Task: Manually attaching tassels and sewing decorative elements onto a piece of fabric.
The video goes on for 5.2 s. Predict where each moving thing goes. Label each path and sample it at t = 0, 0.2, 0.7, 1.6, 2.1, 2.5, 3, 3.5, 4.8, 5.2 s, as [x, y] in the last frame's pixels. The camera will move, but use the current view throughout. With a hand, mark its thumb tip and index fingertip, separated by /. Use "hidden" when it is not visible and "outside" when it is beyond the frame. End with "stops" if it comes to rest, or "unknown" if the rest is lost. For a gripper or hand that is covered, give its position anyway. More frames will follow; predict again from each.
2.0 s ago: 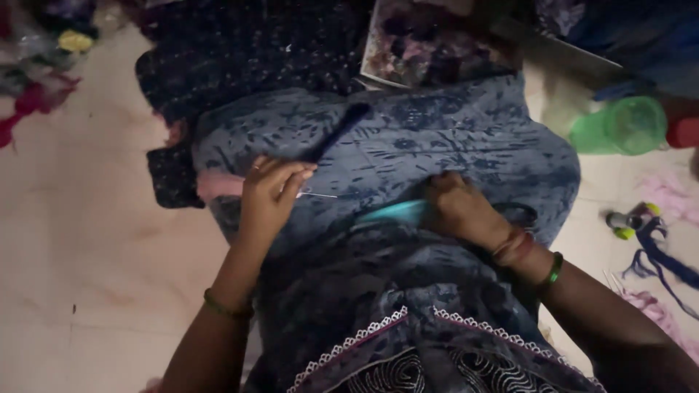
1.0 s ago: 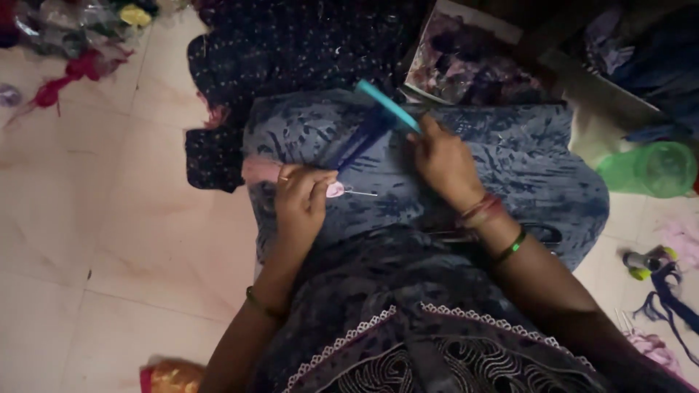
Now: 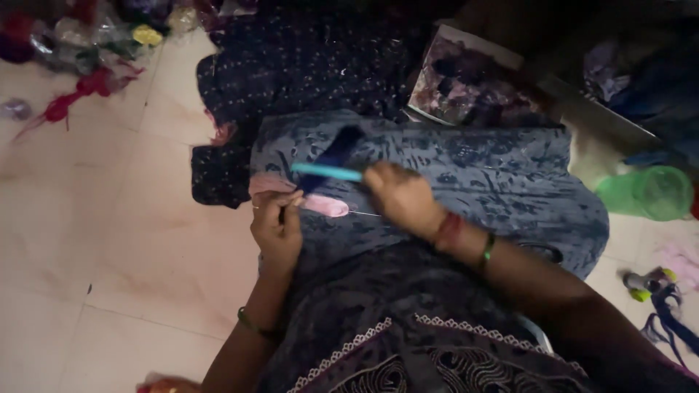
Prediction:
teal plastic comb: [334, 174] [357, 132] [493, 147] [425, 264] stops
navy tassel thread bundle: [330, 158] [319, 169] [330, 161] [603, 150] [580, 194] [601, 198] hidden hidden [541, 207] [555, 167]
left hand: [295, 201]/[295, 200] [293, 203]/[296, 200] [317, 167]/[320, 157] [558, 141]/[552, 133] [588, 183]/[591, 171] [609, 185]/[606, 198] [601, 176]/[569, 185] [589, 142]/[579, 173] [593, 166]/[604, 163] [548, 162]/[550, 154]
right hand: [380, 178]/[376, 170] [385, 164]/[384, 155] [506, 192]/[502, 169] [656, 192]/[658, 186] [595, 188]/[585, 180] [587, 188]/[582, 194] [664, 196]/outside outside [572, 281]/[544, 267] [614, 140]/[613, 115]

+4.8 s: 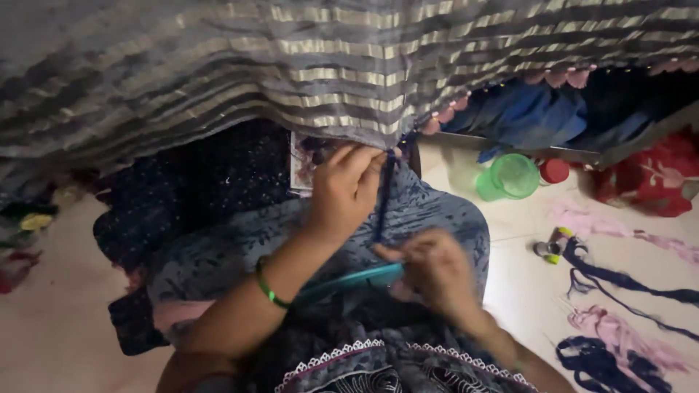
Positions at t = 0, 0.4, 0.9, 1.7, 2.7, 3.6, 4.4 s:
teal plastic comb: [352, 281] [352, 281] [352, 281] [453, 164] [457, 156] [370, 270] [370, 270]
navy tassel thread bundle: [386, 196] [380, 165] [378, 162] [376, 157] [372, 148] [377, 145] [387, 161]
left hand: [384, 155]/[390, 150] [374, 164]/[377, 158] [379, 127]/[378, 123] [386, 122]/[391, 130] [379, 121]/[381, 131] [379, 146]/[386, 147] [386, 158]/[382, 151]
right hand: [443, 242]/[427, 242] [397, 133]/[392, 118] [375, 204]/[379, 194] [422, 179]/[403, 163] [423, 162]/[400, 155] [402, 177]/[402, 158] [392, 138]/[383, 142]

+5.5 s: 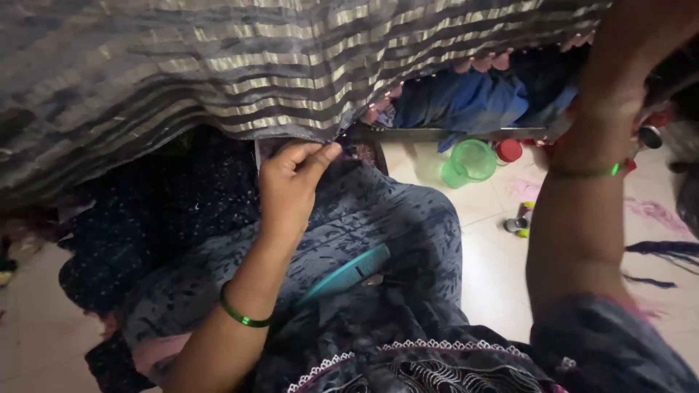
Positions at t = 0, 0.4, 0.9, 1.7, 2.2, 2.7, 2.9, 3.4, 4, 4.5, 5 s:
needle with gold thread: hidden [337, 171] [320, 175] [314, 187] [327, 199] [318, 185] [316, 187] [323, 183] [332, 184] [325, 182] hidden
left hand: [334, 149]/[329, 153] [338, 147]/[345, 148] [310, 138]/[321, 137] [330, 155]/[337, 154] [319, 137]/[334, 139] [311, 138]/[325, 138] [312, 135]/[325, 135] [317, 135]/[331, 140] [314, 134]/[325, 133] [311, 134]/[322, 133] [329, 153]/[337, 156]
right hand: [635, 15]/outside [358, 179]/[348, 170] [477, 172]/[470, 178] [338, 215]/[306, 166] [364, 211]/[362, 199] [485, 182]/[489, 183] [383, 291]/[372, 283] [331, 200]/[341, 168] [339, 199]/[347, 170] [364, 213]/[363, 209] [370, 157]/[368, 144]

